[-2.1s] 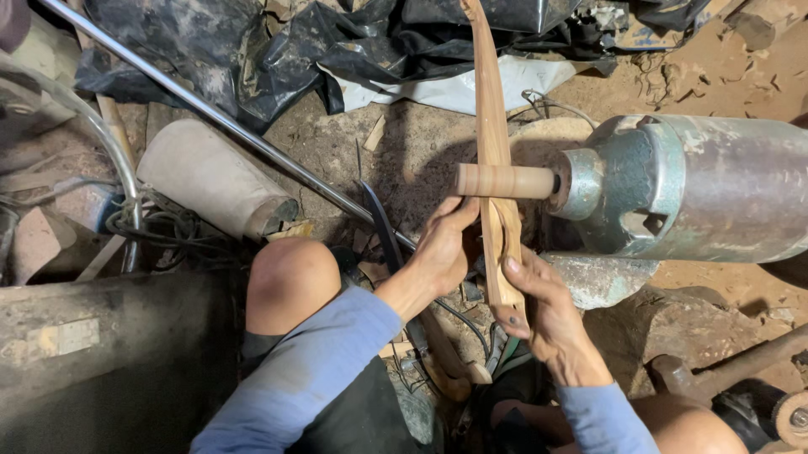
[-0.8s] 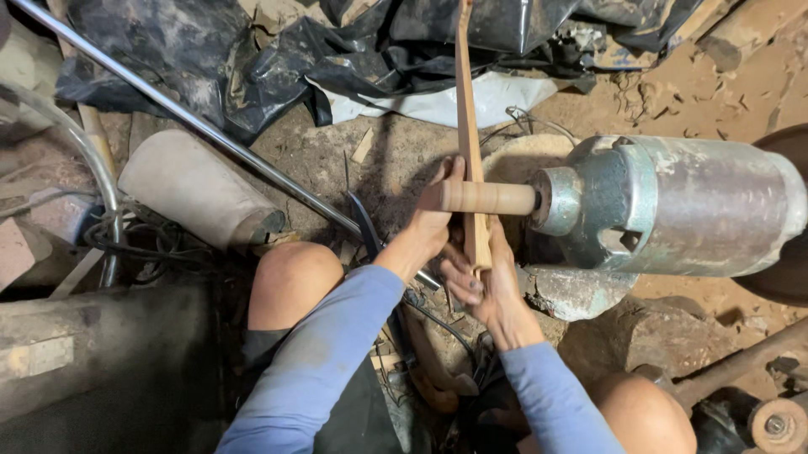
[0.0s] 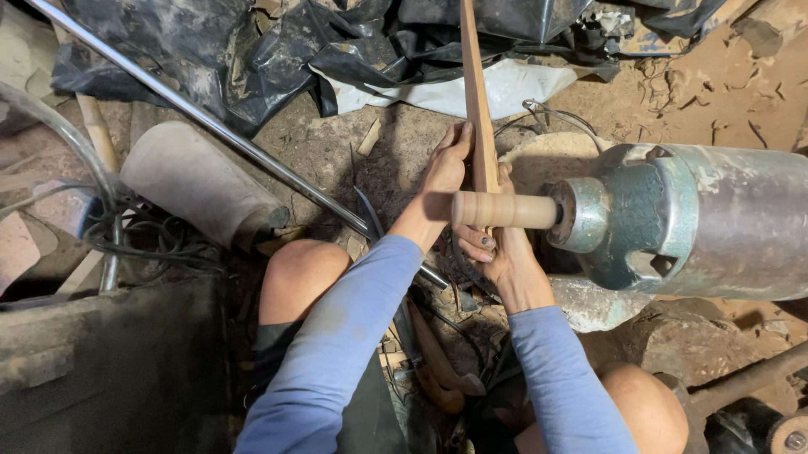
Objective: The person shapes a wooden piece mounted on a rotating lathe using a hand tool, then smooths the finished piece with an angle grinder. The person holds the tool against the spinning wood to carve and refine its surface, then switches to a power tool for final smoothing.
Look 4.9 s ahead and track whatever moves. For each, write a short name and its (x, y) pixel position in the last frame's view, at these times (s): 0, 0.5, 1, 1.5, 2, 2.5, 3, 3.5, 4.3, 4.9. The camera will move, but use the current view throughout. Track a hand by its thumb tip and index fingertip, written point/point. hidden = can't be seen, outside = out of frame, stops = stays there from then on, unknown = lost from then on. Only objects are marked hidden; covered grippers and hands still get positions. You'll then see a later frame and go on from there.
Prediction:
long curved wooden sheath piece: (476, 95) (481, 148) (480, 237) (483, 313) (490, 173) (482, 103) (477, 82) (476, 148) (488, 211) (495, 179)
left hand: (465, 126)/(487, 133) (463, 194)/(476, 183) (464, 301)/(450, 271) (466, 412)/(440, 365) (474, 228)/(478, 214) (470, 136)/(487, 138) (467, 122)/(483, 122) (466, 148)/(484, 164) (482, 215)/(507, 224) (483, 195)/(507, 209)
right hand: (508, 174)/(471, 210) (506, 248)/(465, 271) (502, 360)/(451, 407) (500, 399)/(458, 410) (512, 276)/(470, 316) (510, 188)/(483, 225) (507, 172)/(472, 205) (500, 253)/(459, 283) (510, 325)/(469, 366) (510, 292)/(468, 339)

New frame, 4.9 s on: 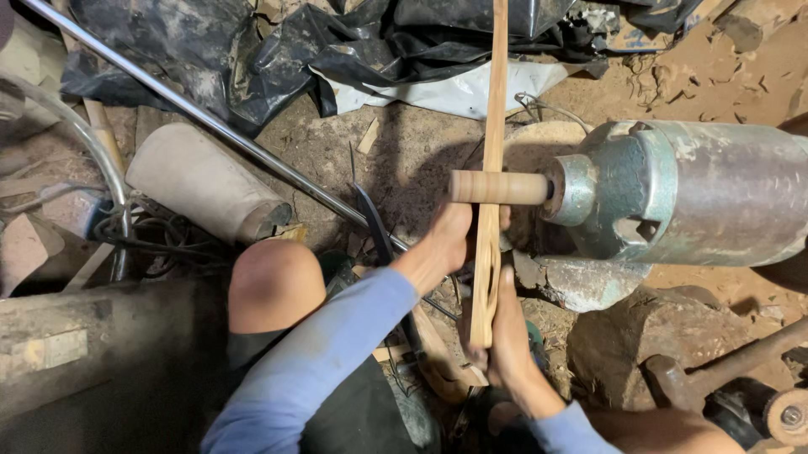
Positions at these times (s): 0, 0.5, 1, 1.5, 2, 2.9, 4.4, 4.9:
long curved wooden sheath piece: (492, 161) (482, 262) (454, 189) (482, 116) (489, 96) (486, 141) (418, 117) (434, 92)
left hand: (482, 179)/(505, 192) (475, 291)/(498, 282) (453, 192)/(485, 215) (475, 185)/(497, 195) (472, 153)/(500, 169) (470, 203)/(497, 217) (416, 163)/(446, 166) (424, 135)/(447, 138)
right hand: (510, 268)/(470, 315) (504, 390)/(465, 415) (502, 292)/(470, 328) (513, 217)/(479, 262) (512, 197)/(485, 236) (516, 245)/(478, 288) (469, 219)/(447, 238) (468, 199)/(446, 220)

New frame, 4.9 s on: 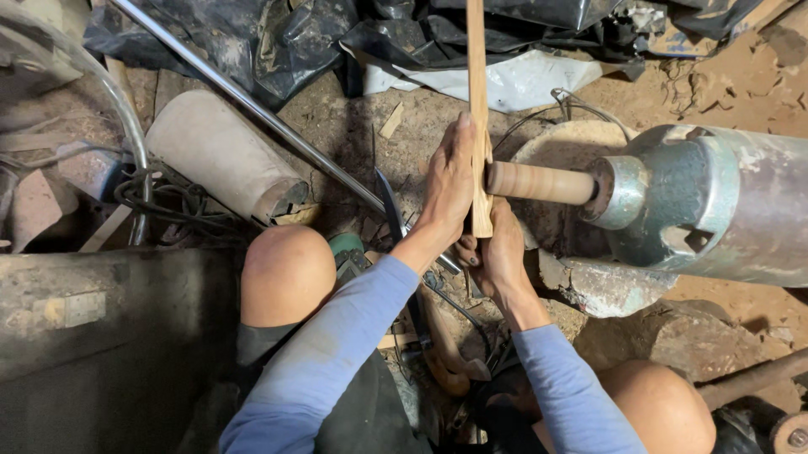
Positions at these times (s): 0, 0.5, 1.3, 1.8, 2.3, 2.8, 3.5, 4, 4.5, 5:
long curved wooden sheath piece: (477, 78) (484, 69) (484, 114) (490, 82) (491, 80) (498, 104) (477, 74) (485, 81) (499, 126) (491, 125)
left hand: (464, 123)/(483, 128) (469, 107)/(489, 118) (464, 158)/(486, 189) (471, 120)/(494, 132) (471, 118)/(496, 136) (458, 163)/(499, 183) (460, 114)/(499, 130) (464, 125)/(508, 147) (463, 181)/(509, 187) (454, 183)/(504, 194)
right hand: (498, 194)/(473, 214) (504, 183)/(477, 205) (496, 233)/(463, 255) (505, 195)/(474, 216) (505, 193)/(475, 214) (505, 232)/(471, 253) (510, 190)/(487, 207) (519, 197)/(489, 226) (509, 258)/(483, 275) (503, 264)/(480, 277)

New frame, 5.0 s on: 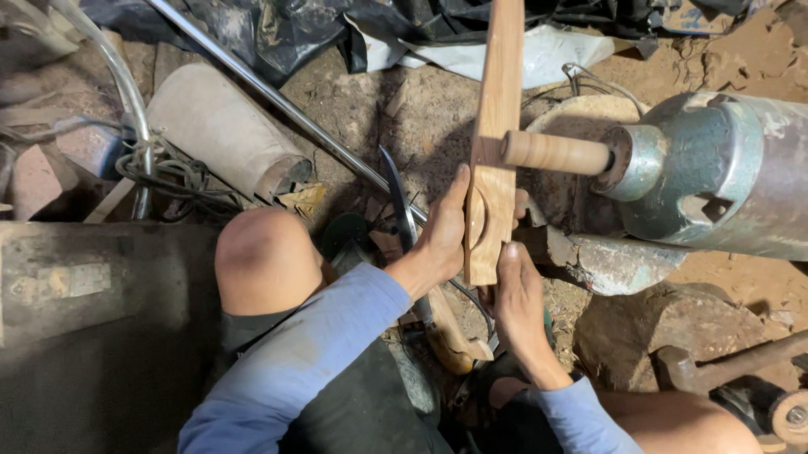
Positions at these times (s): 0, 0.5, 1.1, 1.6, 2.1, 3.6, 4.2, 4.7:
long curved wooden sheath piece: (500, 107) (470, 108) (494, 72) (510, 45) (509, 45) (482, 67) (447, 84) (519, 86)
left hand: (461, 167)/(511, 179) (456, 159)/(489, 171) (476, 116)/(505, 150) (490, 78)/(519, 107) (489, 74)/(519, 101) (449, 132)/(445, 123) (430, 137)/(423, 131) (491, 114)/(512, 139)
right hand: (511, 248)/(486, 262) (511, 235)/(480, 258) (519, 191)/(490, 217) (524, 163)/(507, 180) (523, 161)/(509, 175) (466, 240)/(456, 208) (449, 268)/(454, 220) (475, 226)/(500, 206)

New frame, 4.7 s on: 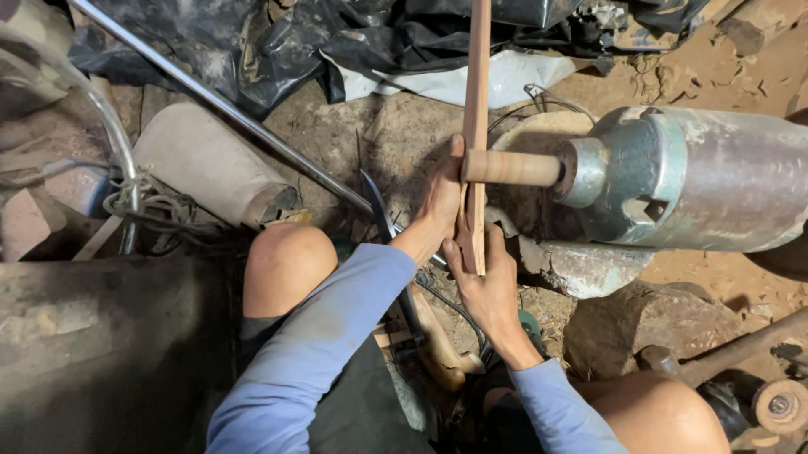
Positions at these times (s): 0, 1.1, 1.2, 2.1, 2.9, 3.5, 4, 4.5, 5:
long curved wooden sheath piece: (476, 113) (476, 83) (471, 82) (480, 63) (486, 93) (491, 66) (488, 69) (491, 94) (479, 82)
left hand: (455, 139)/(478, 160) (454, 98)/(484, 121) (451, 95)/(482, 120) (463, 66)/(488, 99) (469, 95)/(495, 130) (471, 72)/(496, 107) (470, 74)/(495, 109) (470, 99)/(496, 131) (460, 89)/(484, 122)
right hand: (445, 243)/(469, 223) (466, 211)/(467, 196) (466, 217)/(464, 196) (482, 193)/(471, 183) (492, 215)/(478, 203) (496, 191)/(489, 183) (493, 198)/(487, 187) (494, 214)/(483, 204) (485, 198)/(473, 192)

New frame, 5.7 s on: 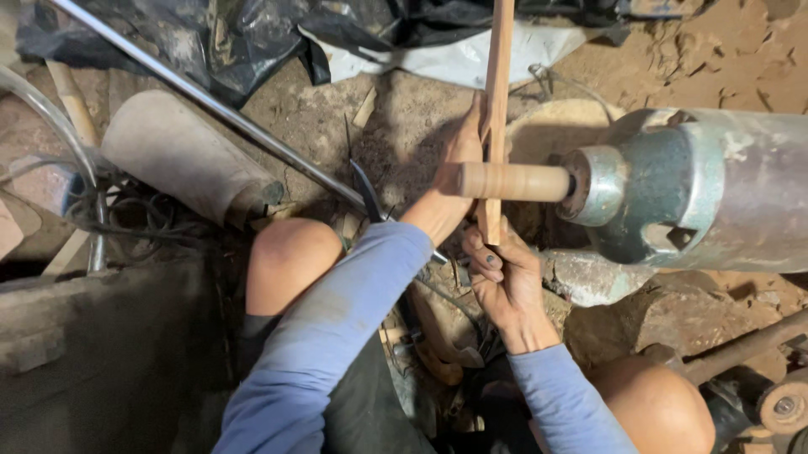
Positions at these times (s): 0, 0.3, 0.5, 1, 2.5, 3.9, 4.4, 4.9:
long curved wooden sheath piece: (497, 88) (507, 63) (507, 48) (512, 92) (510, 106) (503, 176) (492, 87) (491, 49)
left hand: (477, 94)/(505, 123) (481, 67)/(510, 105) (483, 49)/(509, 87) (486, 97)/(510, 130) (487, 113)/(512, 140) (474, 187)/(504, 206) (469, 107)/(508, 109) (481, 51)/(512, 67)
right hand: (500, 230)/(486, 216) (510, 207)/(496, 196) (508, 192)/(496, 181) (504, 235)/(491, 218) (508, 235)/(498, 220) (491, 293)/(484, 275) (517, 223)/(509, 212) (518, 180)/(507, 171)

